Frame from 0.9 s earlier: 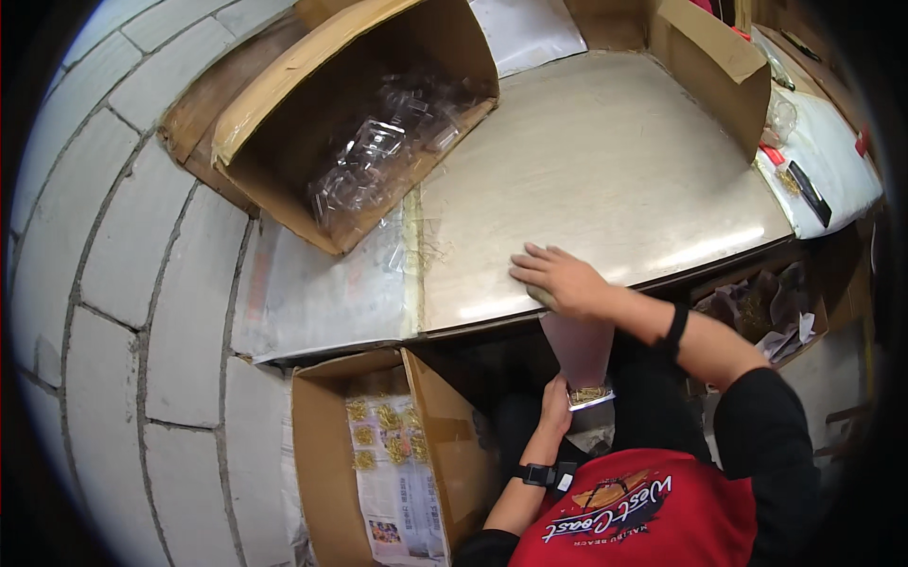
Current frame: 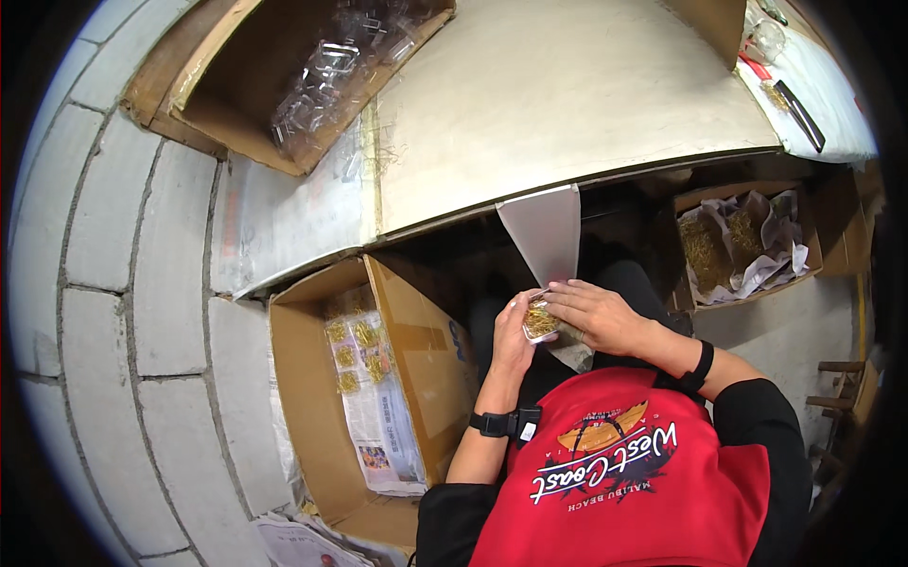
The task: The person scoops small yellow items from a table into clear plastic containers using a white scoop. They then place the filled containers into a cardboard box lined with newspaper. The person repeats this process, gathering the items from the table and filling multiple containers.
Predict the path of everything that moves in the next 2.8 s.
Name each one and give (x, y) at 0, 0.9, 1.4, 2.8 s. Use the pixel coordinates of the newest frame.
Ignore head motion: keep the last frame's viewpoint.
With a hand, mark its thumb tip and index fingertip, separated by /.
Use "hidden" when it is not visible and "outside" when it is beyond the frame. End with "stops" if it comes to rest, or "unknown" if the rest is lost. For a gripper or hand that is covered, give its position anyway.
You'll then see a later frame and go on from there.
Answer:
clear plastic container of small yellow items: (541, 320) (544, 312) (541, 302) (364, 398)
left hand: (523, 295)/(542, 291) (522, 290)/(537, 284) (521, 284)/(531, 277) (347, 396)/(355, 388)
right hand: (563, 329)/(548, 303) (565, 293)/(558, 280) (563, 315)/(550, 274) (613, 242)/(594, 205)

